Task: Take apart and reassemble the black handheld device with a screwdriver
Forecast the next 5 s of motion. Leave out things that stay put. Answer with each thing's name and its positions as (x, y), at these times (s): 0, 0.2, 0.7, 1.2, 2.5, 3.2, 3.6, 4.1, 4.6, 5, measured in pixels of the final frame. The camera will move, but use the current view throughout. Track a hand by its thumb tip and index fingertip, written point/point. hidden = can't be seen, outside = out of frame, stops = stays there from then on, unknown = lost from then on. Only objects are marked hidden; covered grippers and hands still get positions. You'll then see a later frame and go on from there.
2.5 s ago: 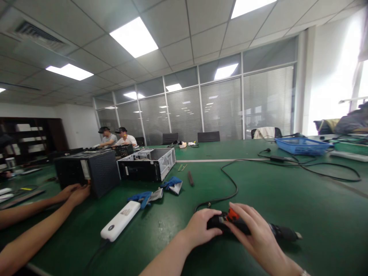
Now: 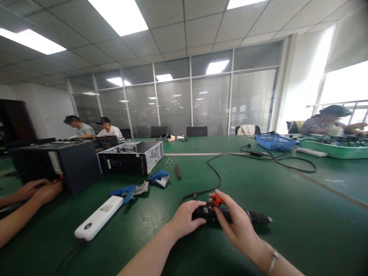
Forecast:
orange and black screwdriver: (217, 200) (217, 202) (222, 194) (213, 189) (211, 183) stops
black corded handheld device: (229, 215) (228, 215) (226, 215) (225, 214) (223, 210) stops
black plastic casing cover: (225, 213) (225, 213) (219, 212) (216, 211) (213, 207) stops
left hand: (206, 225)/(207, 205) (205, 225)/(207, 205) (205, 225)/(207, 205) (204, 224)/(206, 204) (201, 216)/(202, 201) (203, 216)/(203, 201) (203, 216)/(204, 201) (201, 214)/(203, 201) stops
right hand: (218, 210)/(214, 192) (219, 208)/(215, 193) (221, 201)/(223, 183) (213, 193)/(211, 177) (212, 189)/(207, 172) (210, 191)/(209, 173) (211, 191)/(209, 174) (212, 190)/(209, 173) (211, 191)/(208, 173) (211, 194)/(213, 176)

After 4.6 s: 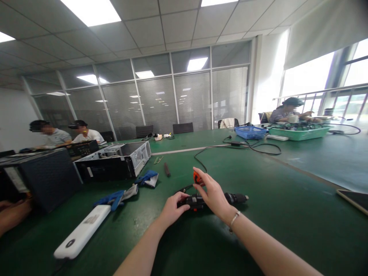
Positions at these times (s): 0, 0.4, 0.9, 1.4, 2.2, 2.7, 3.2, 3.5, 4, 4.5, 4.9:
orange and black screwdriver: (198, 179) (197, 179) (180, 186) (180, 185) (183, 184) (183, 184) (181, 185) (181, 185) (180, 186) (185, 177) (200, 224)
black plastic casing cover: (202, 200) (201, 200) (210, 199) (210, 200) (211, 197) (213, 199) (213, 199) (212, 199) (212, 199) (217, 200) (208, 200)
right hand: (198, 184)/(194, 168) (198, 187)/(198, 170) (182, 193)/(177, 177) (184, 191)/(177, 175) (184, 191)/(177, 173) (184, 190)/(178, 174) (185, 191)/(177, 175) (184, 191)/(176, 175) (183, 192)/(177, 175) (187, 184)/(190, 165) (205, 230)/(194, 220)

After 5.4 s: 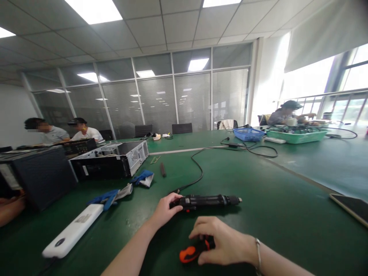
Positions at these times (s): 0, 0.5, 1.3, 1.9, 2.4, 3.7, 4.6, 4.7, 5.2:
orange and black screwdriver: (197, 251) (198, 241) (198, 241) (193, 226) (198, 240) (195, 241) stops
black corded handheld device: (205, 202) (208, 205) (218, 188) (290, 181) (290, 180) (293, 186) stops
black plastic casing cover: (201, 200) (200, 201) (215, 184) hidden hidden (240, 179) (199, 212) stops
left hand: (183, 207)/(184, 198) (183, 213)/(185, 197) (179, 205)/(181, 194) (192, 234)/(194, 228) (200, 250)/(196, 242) (182, 199)/(183, 205) (184, 225)/(184, 210) stops
right hand: (200, 266)/(190, 240) (214, 208)/(210, 193) (224, 191)/(223, 184) (291, 185)/(295, 188) (291, 181)/(292, 183) (253, 187)/(252, 181) (215, 215)/(209, 204) (216, 208)/(211, 199) (289, 187)/(297, 183)

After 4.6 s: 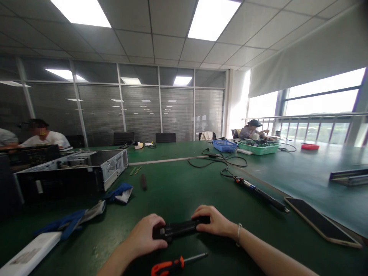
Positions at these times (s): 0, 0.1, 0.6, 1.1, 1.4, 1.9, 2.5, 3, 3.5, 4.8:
black corded handheld device: (259, 193) (259, 193) (258, 193) (249, 191) (233, 191) (205, 197) (181, 213) (182, 214) (175, 216) (169, 218)
black plastic casing cover: (182, 228) (182, 229) (181, 230) (180, 230) (181, 230) (182, 230) (180, 233) (180, 231) (173, 210) (169, 213)
left hand: (165, 247)/(166, 229) (165, 248)/(166, 230) (166, 249)/(167, 229) (165, 250)/(167, 229) (166, 249)/(167, 229) (166, 249)/(169, 230) (166, 253)/(165, 235) (168, 249)/(167, 228) (161, 222)/(161, 204) (154, 228)/(157, 210)
right hand: (197, 229)/(191, 219) (198, 222)/(194, 212) (258, 194)/(263, 191) (252, 195)/(254, 196) (237, 195)/(237, 191) (209, 203)/(205, 193) (187, 219)/(180, 206) (189, 211)/(185, 204) (186, 214)/(181, 202) (181, 217)/(177, 207)

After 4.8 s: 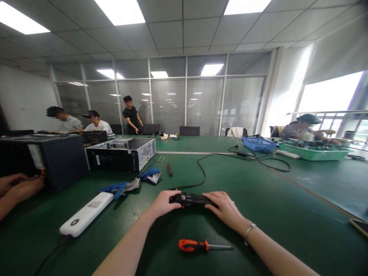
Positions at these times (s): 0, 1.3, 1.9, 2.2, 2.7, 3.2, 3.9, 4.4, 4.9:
orange and black screwdriver: (202, 246) (202, 246) (202, 246) (202, 246) (202, 246) (202, 246) (206, 202) (195, 206) (197, 203)
black corded handheld device: (198, 201) (205, 208) (207, 207) (207, 208) (206, 209) (208, 211) (214, 212) (214, 210) (216, 209)
black plastic casing cover: (194, 199) (202, 205) (203, 205) (203, 205) (202, 208) (201, 208) (211, 211) (219, 208) (222, 207)
left hand: (180, 207)/(183, 193) (188, 217)/(190, 200) (187, 217)/(189, 201) (187, 218)/(188, 201) (188, 218)/(188, 204) (188, 220)/(188, 205) (190, 215)/(195, 209) (192, 215)/(195, 213) (192, 214)/(194, 214)
right hand: (206, 205)/(202, 195) (217, 213)/(210, 200) (218, 213)/(214, 203) (216, 213)/(214, 203) (218, 215)/(215, 208) (204, 237)/(199, 219) (204, 208)/(205, 192) (197, 212)/(190, 197) (199, 210)/(193, 196)

